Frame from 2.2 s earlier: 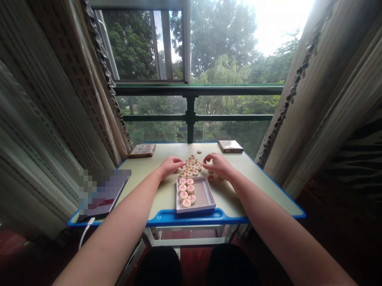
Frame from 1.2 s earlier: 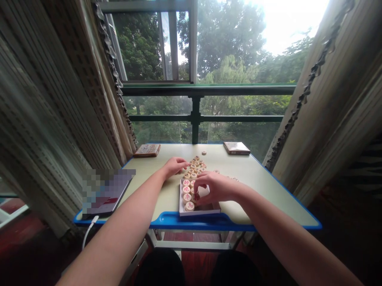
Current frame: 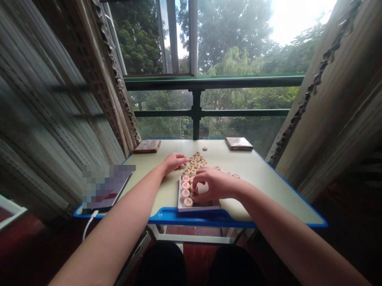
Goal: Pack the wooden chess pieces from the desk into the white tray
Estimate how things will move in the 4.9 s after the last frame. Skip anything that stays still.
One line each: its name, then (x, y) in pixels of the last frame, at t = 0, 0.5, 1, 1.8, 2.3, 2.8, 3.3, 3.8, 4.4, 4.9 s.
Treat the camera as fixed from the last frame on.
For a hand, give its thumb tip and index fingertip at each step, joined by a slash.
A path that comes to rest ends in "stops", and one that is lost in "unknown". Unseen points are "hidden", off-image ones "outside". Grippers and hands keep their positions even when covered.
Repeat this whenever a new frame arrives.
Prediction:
right hand: (196, 200)/(195, 193) (199, 209)/(200, 208) (197, 212)/(193, 208) (197, 210)/(193, 208) (186, 190)/(182, 188) (185, 192)/(181, 195) (190, 202)/(181, 201) (191, 196)/(184, 192) (191, 191)/(188, 190) (218, 170)/(216, 168)

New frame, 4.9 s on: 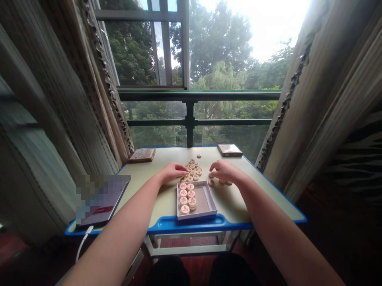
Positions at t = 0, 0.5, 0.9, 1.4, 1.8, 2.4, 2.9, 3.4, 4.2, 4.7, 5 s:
round wooden chess piece with red character: (211, 175) (207, 169) (202, 188) (200, 196) (202, 193) (202, 200) (201, 205) (199, 209) (199, 209) (196, 210) (195, 210)
right hand: (213, 176)/(210, 174) (204, 170)/(205, 169) (202, 193)/(199, 188) (203, 198)/(203, 196) (204, 196)/(200, 194) (207, 201)/(201, 197) (209, 204)/(203, 201) (205, 206)/(202, 206) (204, 209)/(200, 207) stops

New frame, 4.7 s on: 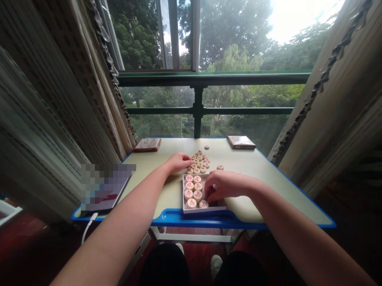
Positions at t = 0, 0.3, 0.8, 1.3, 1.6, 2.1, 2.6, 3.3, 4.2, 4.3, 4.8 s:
left hand: (195, 163)/(193, 165) (195, 163)/(194, 163) (196, 191)/(197, 190) (197, 196)/(202, 195) (198, 198)/(202, 193) (198, 199)/(201, 194) (198, 198)/(201, 193) (196, 189)/(189, 181) (190, 193)/(182, 182) (191, 193)/(183, 181) (190, 187)/(182, 177)
right hand: (209, 201)/(207, 199) (211, 203)/(207, 201) (213, 204)/(207, 203) (213, 204)/(207, 203) (212, 203)/(206, 204) (211, 203)/(203, 202) (207, 206)/(204, 205) (208, 205)/(207, 203) (205, 193)/(211, 196) (205, 192)/(210, 195) (211, 164)/(208, 167)

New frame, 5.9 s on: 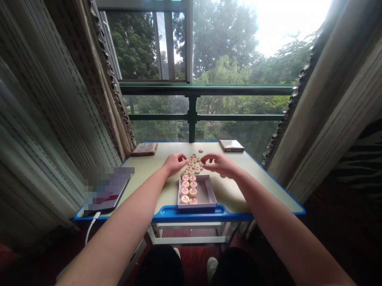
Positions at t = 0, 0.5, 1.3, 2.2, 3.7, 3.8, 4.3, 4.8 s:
round wooden chess piece with red character: (202, 164) (193, 198) (194, 198) (193, 196) (195, 189) stops
left hand: (189, 161)/(187, 161) (191, 162)/(187, 164) (191, 162)/(187, 164) (190, 162)/(186, 164) (189, 157)/(190, 155) (189, 156)/(189, 154) (193, 152)/(194, 153) (191, 154)/(192, 154)
right hand: (202, 166)/(201, 162) (198, 202)/(191, 196) (198, 203)/(190, 199) (197, 201)/(193, 198) (216, 175)/(220, 165) (218, 177)/(219, 166) (206, 167)/(203, 164) (200, 163)/(199, 161)

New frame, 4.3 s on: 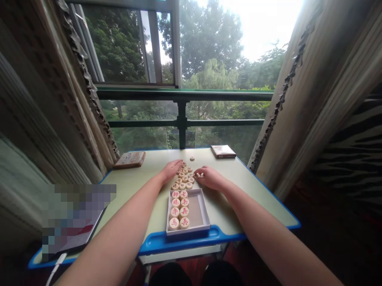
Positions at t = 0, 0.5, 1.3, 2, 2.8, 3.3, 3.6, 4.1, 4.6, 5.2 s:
white tray: (187, 211) (187, 211) (187, 211) (187, 211) (188, 210) (191, 203) (191, 204) (181, 212) stops
left hand: (183, 162)/(185, 161) (181, 164)/(182, 163) (181, 169)/(182, 167) (175, 174)/(183, 169) (179, 172)/(181, 170) (181, 166)/(179, 167) (178, 172)/(180, 169) (176, 175)/(182, 169) (181, 175)/(179, 173) (182, 168)/(180, 166)
right hand: (197, 178)/(194, 174) (191, 174)/(189, 171) (192, 175)/(188, 171) (195, 173)/(191, 175) (191, 188)/(193, 187) (190, 183)/(193, 183) (192, 185)/(195, 186) (189, 181)/(186, 180) (193, 176)/(189, 175) (199, 174)/(197, 172)

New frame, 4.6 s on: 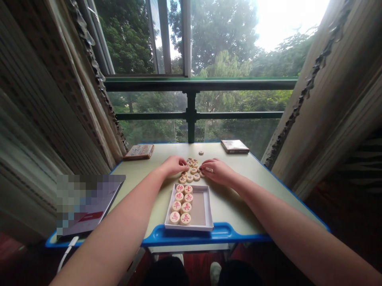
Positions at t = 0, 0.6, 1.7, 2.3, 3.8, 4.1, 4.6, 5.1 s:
round wooden chess piece with dark character: hidden hidden hidden hidden (205, 162) (208, 164) (210, 163) (204, 191)
left hand: (190, 169)/(187, 167) (191, 162)/(189, 160) (184, 153)/(185, 153) (192, 158)/(192, 162) (190, 162)/(191, 161) stops
right hand: (202, 170)/(199, 169) (209, 168)/(207, 166) (205, 168)/(202, 163) (204, 168)/(201, 164) (207, 163)/(202, 162) (209, 163)/(206, 160) (207, 163)/(207, 157) (203, 200)/(201, 193)

